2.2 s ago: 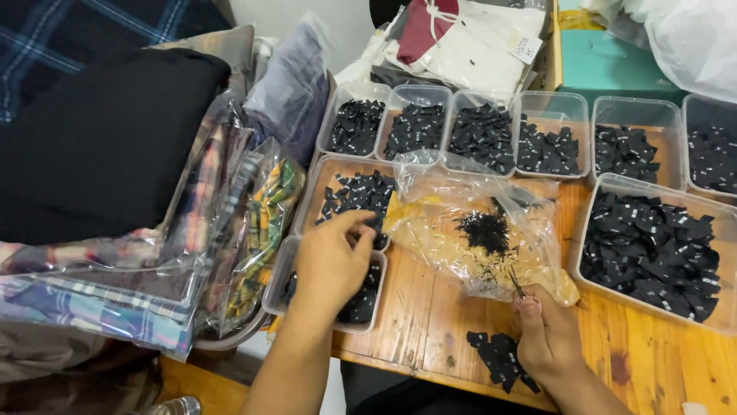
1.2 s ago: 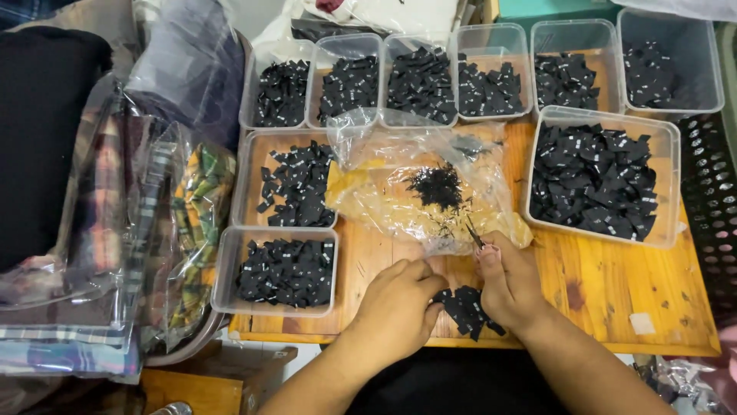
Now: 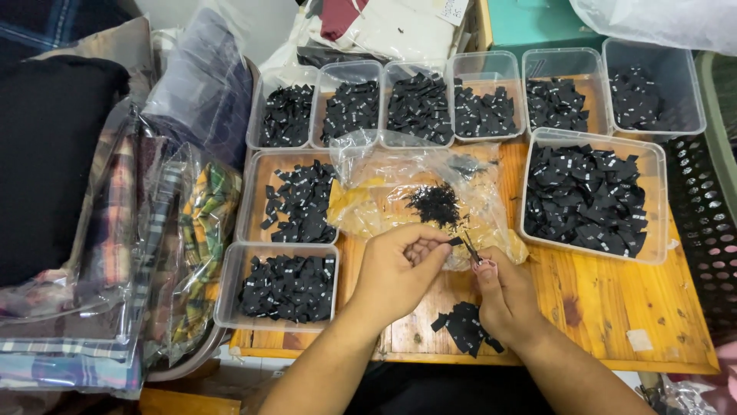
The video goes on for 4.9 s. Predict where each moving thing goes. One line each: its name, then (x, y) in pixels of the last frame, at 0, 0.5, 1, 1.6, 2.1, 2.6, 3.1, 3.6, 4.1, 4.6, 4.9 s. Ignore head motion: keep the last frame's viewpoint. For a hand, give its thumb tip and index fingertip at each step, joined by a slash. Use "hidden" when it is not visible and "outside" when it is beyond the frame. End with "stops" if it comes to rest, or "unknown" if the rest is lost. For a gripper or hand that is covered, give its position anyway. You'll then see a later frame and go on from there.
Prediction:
small black fabric size label: (455, 241) (453, 217) (452, 227) (448, 236) stops
left hand: (447, 250)/(453, 243) (444, 224)/(455, 212) (448, 231)/(454, 229) (445, 242)/(449, 241) (446, 243)/(451, 243) stops
right hand: (484, 267)/(473, 279) (483, 264)/(474, 280) (479, 265)/(475, 282) (471, 267)/(460, 269) (471, 269)/(464, 277) (471, 267)/(468, 280) stops

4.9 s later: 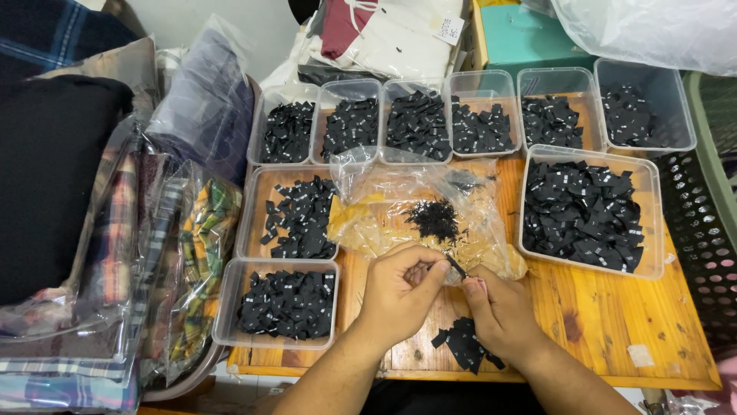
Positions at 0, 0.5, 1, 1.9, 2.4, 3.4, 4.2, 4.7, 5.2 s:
left hand: (446, 264)/(449, 266) (446, 263)/(448, 256) (446, 264)/(447, 258) (448, 264)/(449, 261) (446, 264)/(448, 261) (444, 261)/(447, 251) (438, 259)/(441, 256) (437, 255)/(445, 244) (442, 261)/(444, 251)

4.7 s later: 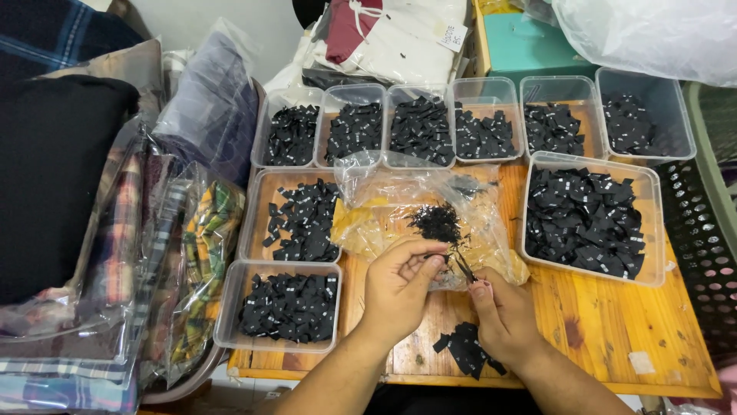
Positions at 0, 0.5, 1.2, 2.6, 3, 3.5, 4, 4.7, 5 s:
small black fabric size label: (439, 257) (446, 259) (449, 263) (449, 264) (449, 263) (448, 262) (445, 254) (447, 252) (410, 248)
left hand: (440, 259)/(448, 248) (445, 264)/(446, 255) (447, 268)/(449, 263) (450, 269)/(450, 268) (448, 269)/(449, 269) (448, 268)/(449, 265) (442, 264)/(447, 250) (443, 264)/(444, 246) (405, 260)/(406, 248)

